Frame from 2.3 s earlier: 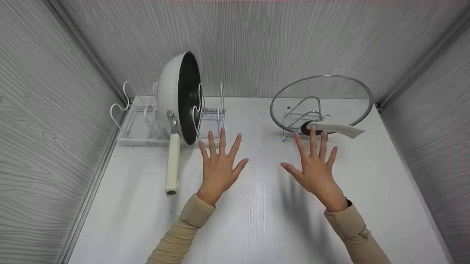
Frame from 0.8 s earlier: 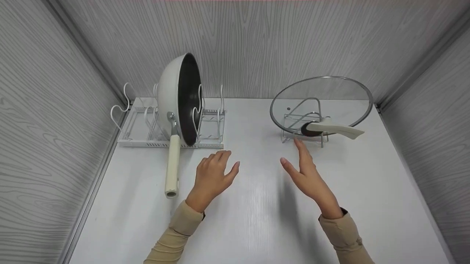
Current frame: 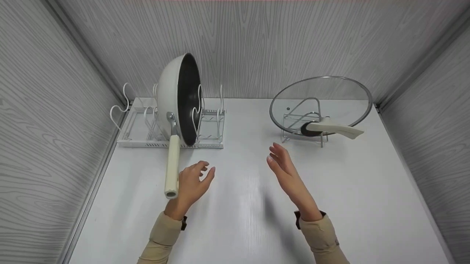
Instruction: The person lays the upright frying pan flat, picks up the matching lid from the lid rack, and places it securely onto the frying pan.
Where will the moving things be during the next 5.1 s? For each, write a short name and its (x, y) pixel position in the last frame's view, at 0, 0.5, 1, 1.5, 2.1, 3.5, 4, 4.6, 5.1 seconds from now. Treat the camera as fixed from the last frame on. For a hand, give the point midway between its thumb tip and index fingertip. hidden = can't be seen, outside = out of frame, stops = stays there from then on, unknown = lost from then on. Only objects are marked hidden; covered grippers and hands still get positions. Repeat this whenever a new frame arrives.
left hand: (209, 163) (184, 167) (161, 158) (162, 151) (170, 142) (179, 142) (180, 144) stops
right hand: (267, 148) (254, 148) (238, 147) (220, 151) (188, 158) (157, 164) (157, 165) (159, 169) (161, 174)

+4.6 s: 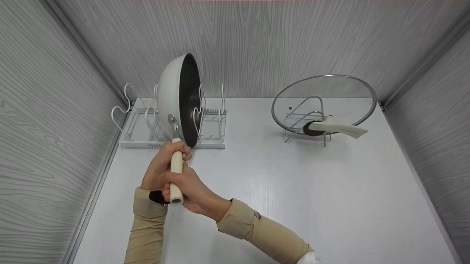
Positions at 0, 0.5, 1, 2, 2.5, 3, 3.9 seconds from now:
white frying pan with dark interior and cream handle: (180, 101) (179, 101) (177, 97) (172, 91) (169, 85) (165, 78) (168, 69)
right hand: (160, 171) (162, 176) (161, 179) (161, 189) (161, 193) (160, 198) (164, 204)

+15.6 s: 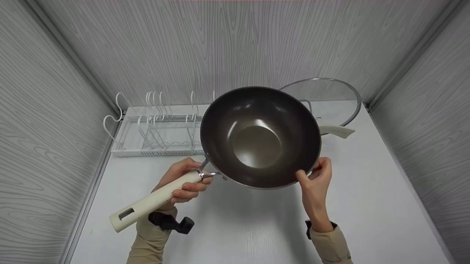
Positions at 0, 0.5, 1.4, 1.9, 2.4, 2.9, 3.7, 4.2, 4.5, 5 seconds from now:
white frying pan with dark interior and cream handle: hidden (262, 151) (260, 166) (260, 167) (260, 168) (259, 168) (255, 169) stops

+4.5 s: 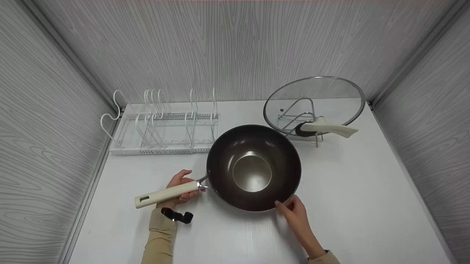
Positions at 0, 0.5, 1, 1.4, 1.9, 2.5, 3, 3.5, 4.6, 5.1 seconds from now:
left hand: (194, 177) (185, 174) (185, 180) (188, 185) (192, 185) (182, 167) (178, 157) (186, 156) (261, 123) (283, 128)
right hand: (277, 199) (280, 200) (282, 200) (285, 199) (297, 189) (315, 172) (323, 156) (328, 148) (333, 128) (323, 125)

